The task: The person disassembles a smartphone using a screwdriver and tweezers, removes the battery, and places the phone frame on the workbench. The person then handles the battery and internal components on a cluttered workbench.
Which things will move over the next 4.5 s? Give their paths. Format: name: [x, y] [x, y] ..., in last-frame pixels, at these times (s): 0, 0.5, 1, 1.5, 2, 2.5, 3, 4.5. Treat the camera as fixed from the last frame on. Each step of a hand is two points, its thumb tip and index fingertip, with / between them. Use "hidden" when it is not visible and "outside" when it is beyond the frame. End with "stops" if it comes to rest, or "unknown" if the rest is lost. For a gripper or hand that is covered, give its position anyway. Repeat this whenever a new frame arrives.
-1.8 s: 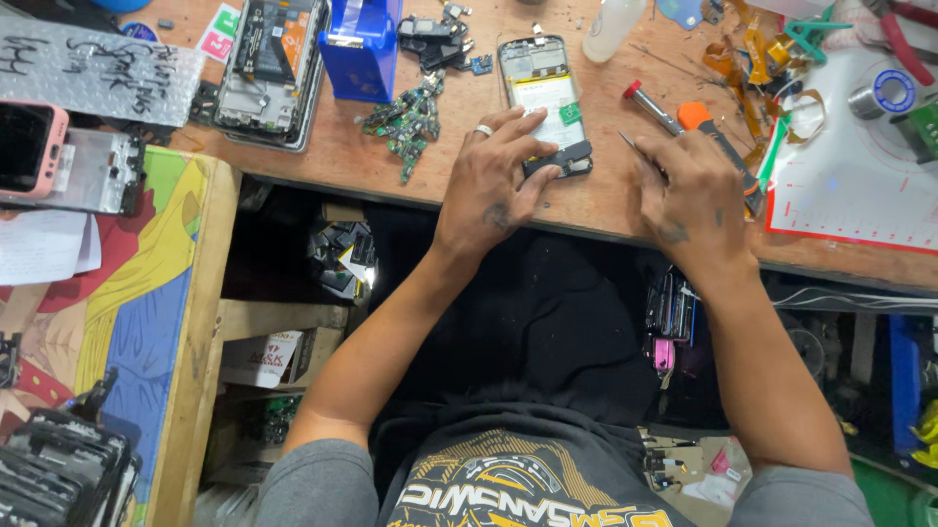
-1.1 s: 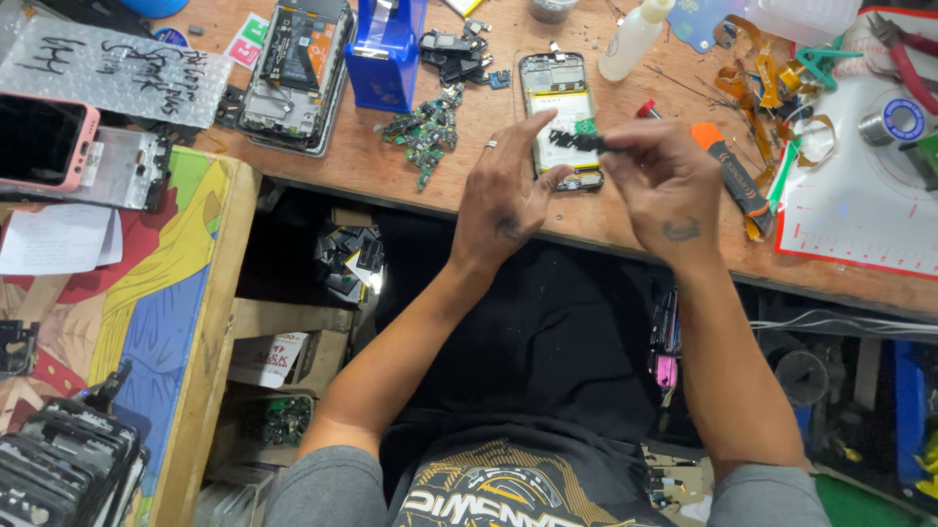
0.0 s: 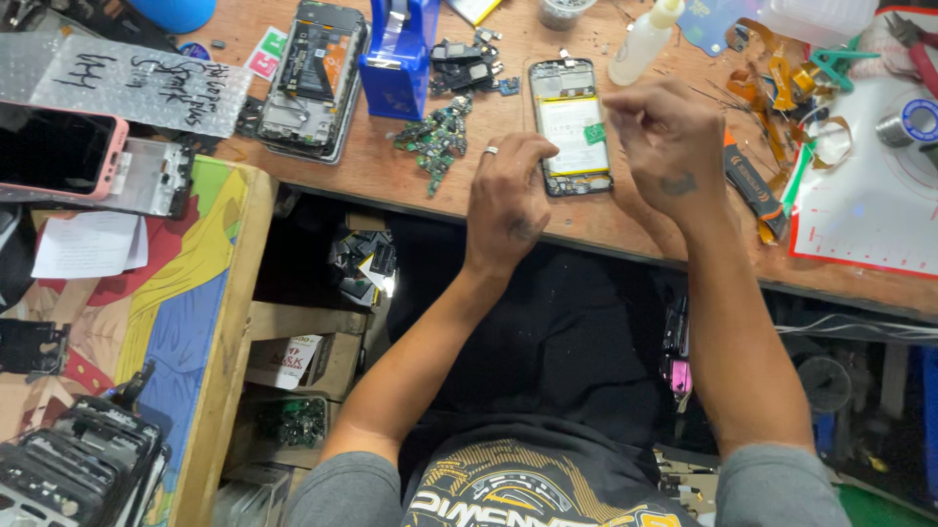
opened smartphone frame: [572, 127] [625, 127] [588, 124] [561, 127] [565, 129] [569, 128] stops
left hand: [533, 167]/[551, 148] [546, 175]/[563, 143] [539, 169]/[559, 139] [528, 171]/[552, 143] [540, 176]/[549, 157] [541, 176]/[551, 145] [507, 180]/[515, 112] [566, 172]/[565, 160]
right hand: [614, 111]/[610, 101] [584, 180]/[593, 164] [572, 175]/[568, 151] [561, 191]/[555, 171] [584, 170]/[592, 148] [592, 184]/[597, 154] [594, 201]/[598, 171] [585, 204]/[602, 165]

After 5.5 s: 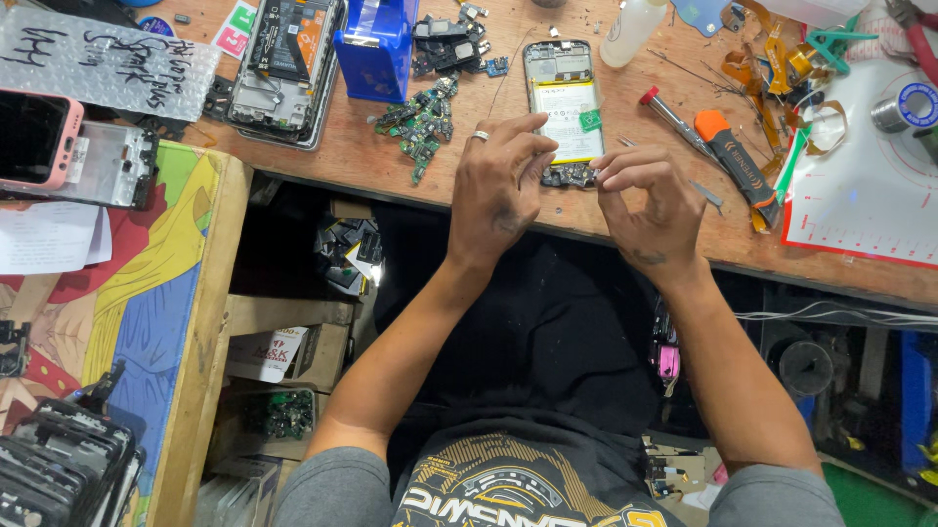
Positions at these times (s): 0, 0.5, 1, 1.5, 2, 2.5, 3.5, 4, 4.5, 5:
opened smartphone frame: [564, 113] [553, 105] [559, 117] [563, 111] [567, 103] [553, 95] [533, 114] [529, 113] [524, 97] [527, 86]
white battery with yellow edges and green tab: [567, 122] [567, 122] [567, 122] [565, 120] [571, 114] [562, 111] [547, 133] [542, 138] [551, 135] [564, 142]
small charging circuit board: [575, 174] [505, 135] [420, 115] stops
left hand: [547, 155]/[551, 145] [520, 176]/[532, 167] [508, 161]/[526, 133] [522, 144]/[536, 107] [523, 152]/[545, 116] [539, 119]/[530, 89] [544, 119]/[570, 83] [548, 117]/[569, 91] [511, 93]/[561, 96] [488, 98]/[548, 90]
right hand: [599, 177]/[618, 183] [525, 141]/[529, 125] [545, 79]/[543, 46] [568, 135]/[601, 97] [574, 126]/[612, 74] [594, 123]/[615, 93] [561, 152]/[589, 120] [577, 124]/[580, 134] [600, 126]/[600, 125] [558, 161]/[574, 158]

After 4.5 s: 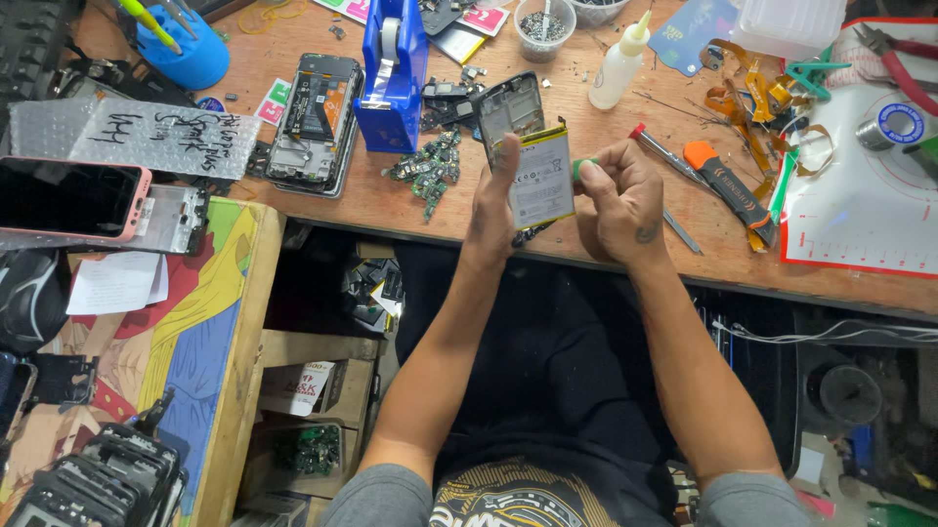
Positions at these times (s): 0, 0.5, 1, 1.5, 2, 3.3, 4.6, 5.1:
opened smartphone frame: [516, 146] [520, 137] [517, 159] [529, 139] [516, 142] [543, 163] [540, 160] [546, 165]
white battery with yellow edges and green tab: [541, 177] [552, 182] [617, 163] [513, 351] hidden hidden hidden hidden
left hand: [502, 145]/[550, 143] [484, 149]/[541, 138] [475, 164]/[539, 133] [486, 131]/[556, 132] [470, 133]/[540, 121] [508, 129]/[569, 128] [498, 131]/[549, 127] [503, 143]/[542, 130]
right hand: [587, 166]/[588, 165] [551, 199]/[566, 196] [607, 183]/[623, 191] [529, 354]/[528, 339] [366, 296]/[365, 295] [566, 142]/[574, 133] [528, 161]/[533, 150] [534, 158]/[540, 160]

